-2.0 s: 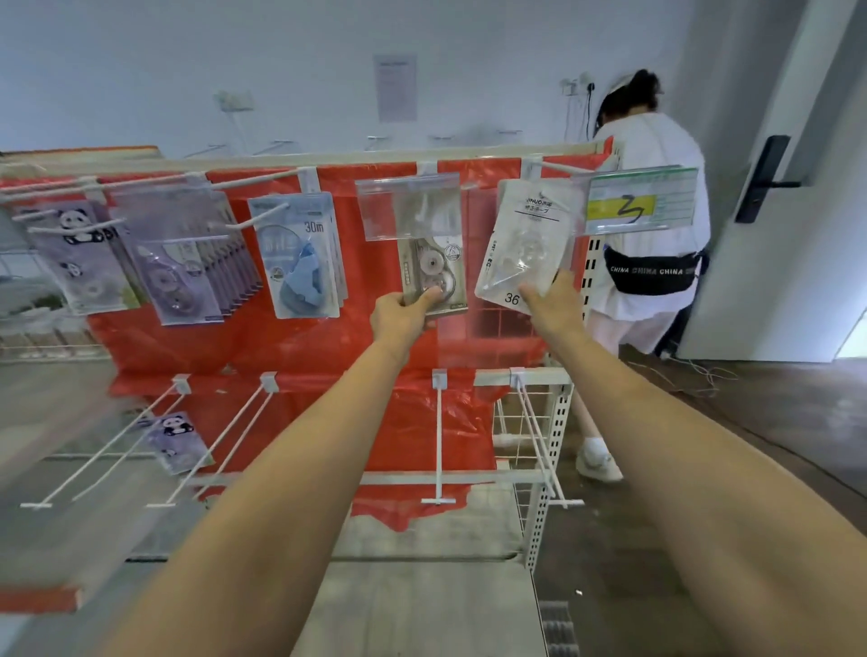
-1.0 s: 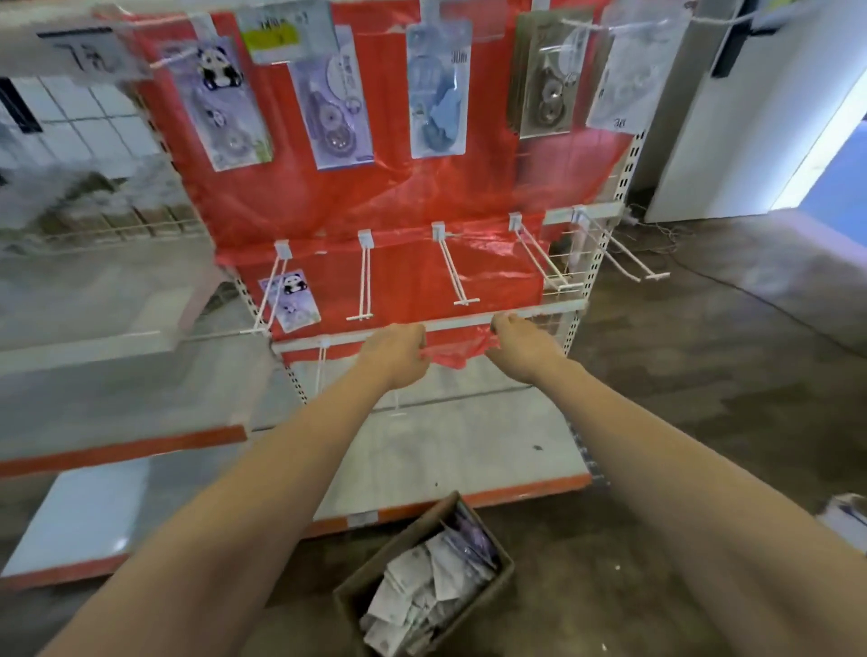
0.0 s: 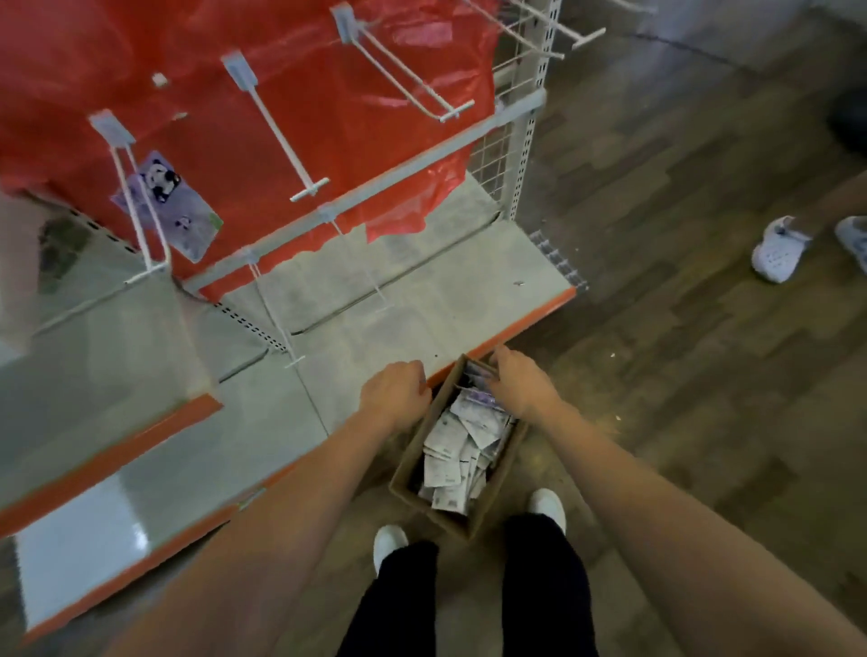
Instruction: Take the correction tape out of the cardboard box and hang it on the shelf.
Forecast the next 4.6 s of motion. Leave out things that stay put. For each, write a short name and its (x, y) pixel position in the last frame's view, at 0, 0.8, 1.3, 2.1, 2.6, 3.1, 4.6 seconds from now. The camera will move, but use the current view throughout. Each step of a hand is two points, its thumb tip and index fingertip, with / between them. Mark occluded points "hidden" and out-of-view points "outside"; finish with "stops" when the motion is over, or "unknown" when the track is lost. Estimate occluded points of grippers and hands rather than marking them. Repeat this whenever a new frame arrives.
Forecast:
white correction tape pack marked 36: (446, 435) (446, 435) (446, 435) (461, 449) (463, 421) (487, 429) (453, 432)
white correction tape pack marked 36: hidden hidden hidden hidden (440, 455) (445, 446) (423, 437)
left hand: (426, 380)/(419, 374) (453, 434)/(449, 428) (452, 440)/(449, 430) (458, 453)/(453, 436) (451, 425)/(451, 413) (452, 450)/(449, 439) (428, 422)/(429, 422)
right hand: (486, 372)/(495, 359) (476, 446)/(484, 436) (482, 440)/(487, 429) (480, 444)/(486, 434) (467, 426)/(481, 419) (490, 433)/(494, 423) (455, 439)/(459, 433)

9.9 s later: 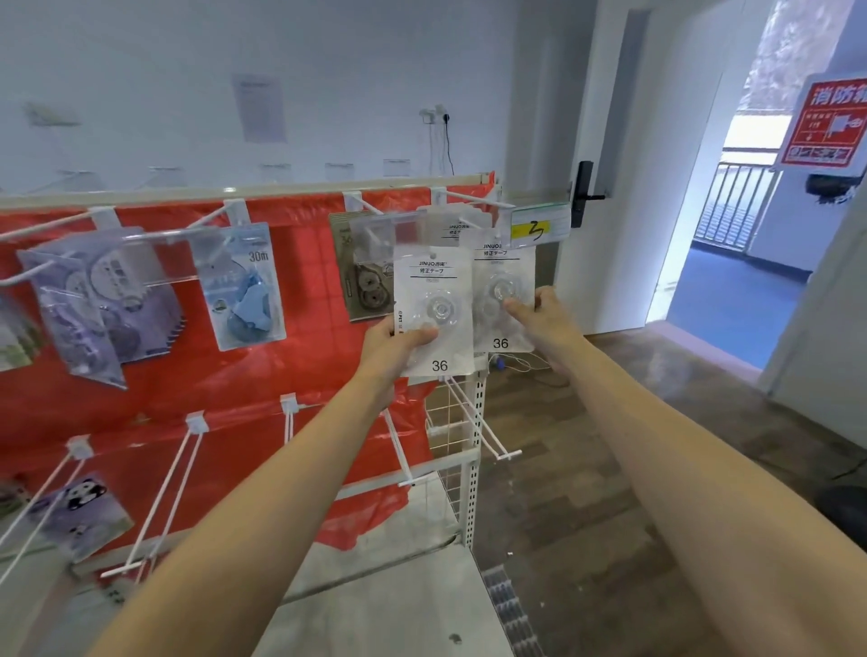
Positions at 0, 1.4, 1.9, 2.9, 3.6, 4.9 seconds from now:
white correction tape pack marked 36: (433, 310) (452, 315) (464, 348) (508, 286) (504, 301) (501, 303)
white correction tape pack marked 36: (503, 293) (469, 260) (446, 238) stops
left hand: (437, 335)/(430, 322) (455, 337)/(445, 324) (467, 374)/(456, 357) (483, 358)/(483, 366) (468, 372)/(475, 381) (500, 346)/(481, 348)
right hand: (503, 296)/(518, 297) (483, 305)/(489, 303) (506, 383)/(493, 361) (522, 292)/(526, 287) (513, 311)/(523, 304) (511, 312)/(515, 305)

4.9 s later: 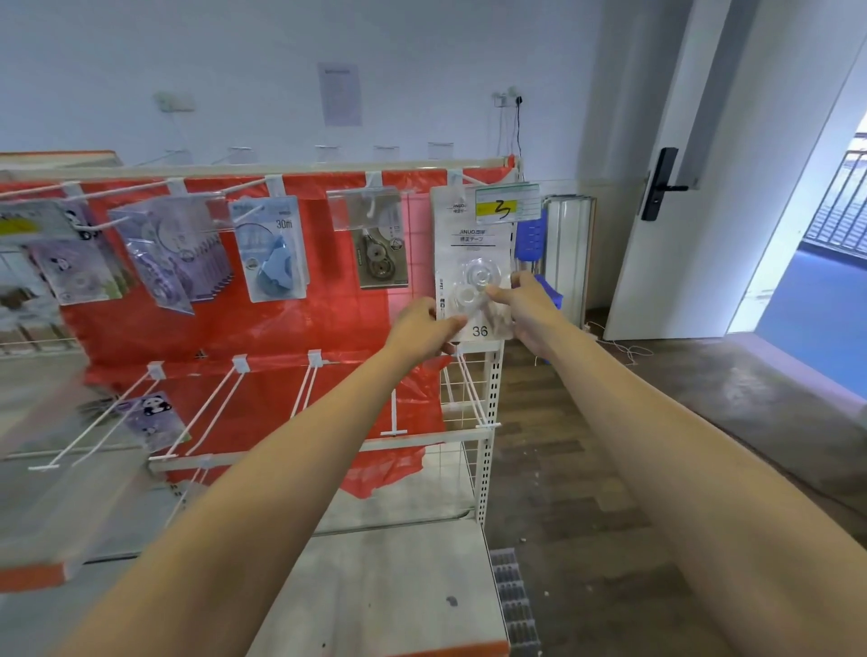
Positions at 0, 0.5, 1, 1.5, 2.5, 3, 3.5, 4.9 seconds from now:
white correction tape pack marked 36: (474, 278) (471, 284) (475, 297) (486, 284) (483, 280) (488, 284) (481, 268) (451, 239)
left hand: (465, 316)/(451, 317) (460, 318)/(447, 326) (464, 332)/(447, 340) (468, 326)/(456, 326) (475, 316)/(465, 324) (472, 328)/(452, 327) (463, 308)/(450, 308) (363, 378)/(363, 350)
right hand: (483, 287)/(493, 282) (483, 289)/(492, 289) (488, 296)/(500, 295) (489, 287)/(510, 280) (498, 285)/(508, 284) (497, 291)/(509, 285) (495, 270)/(509, 273) (427, 328)/(444, 318)

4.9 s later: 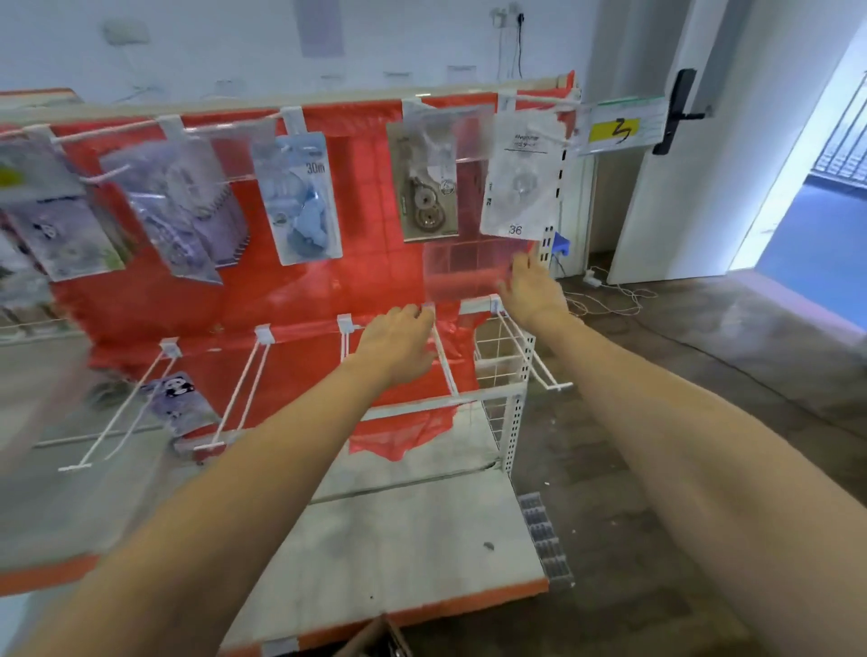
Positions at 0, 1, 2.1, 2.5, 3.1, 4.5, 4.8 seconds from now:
left hand: (432, 346)/(426, 314) (327, 536)/(329, 507) outside outside outside outside (324, 650)/outside
right hand: (495, 284)/(510, 271) (382, 538)/(400, 517) outside outside outside outside outside

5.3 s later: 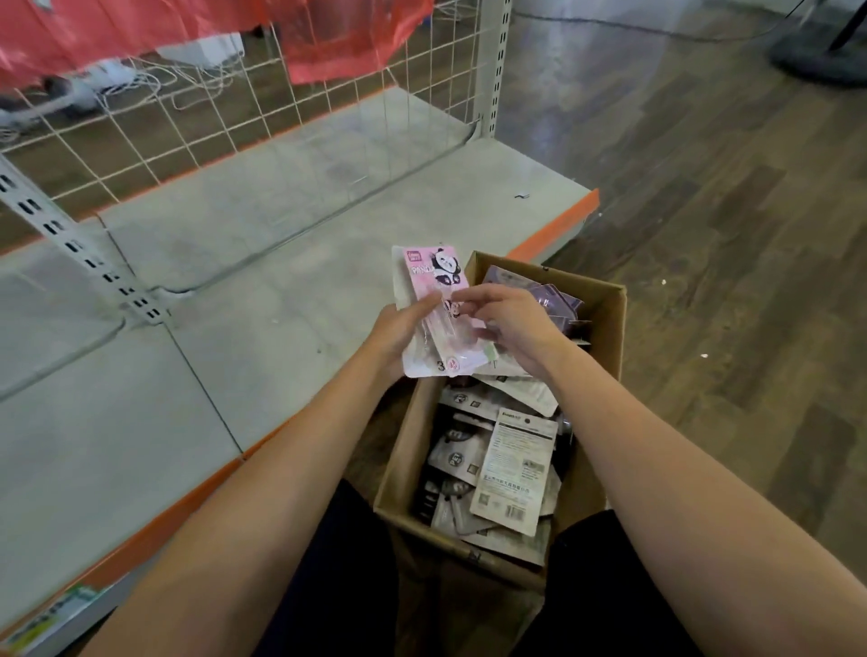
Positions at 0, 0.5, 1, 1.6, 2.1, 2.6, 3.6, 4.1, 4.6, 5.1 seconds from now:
white correction tape pack marked 36: (410, 314) (416, 292) outside hidden hidden hidden hidden hidden hidden hidden
pink panda correction tape pack: (444, 309) (541, 189) hidden hidden hidden hidden hidden hidden hidden hidden
left hand: (443, 300)/(443, 303) (424, 243)/(430, 258) unknown
right hand: (477, 317)/(455, 300) (513, 245)/(515, 256) unknown

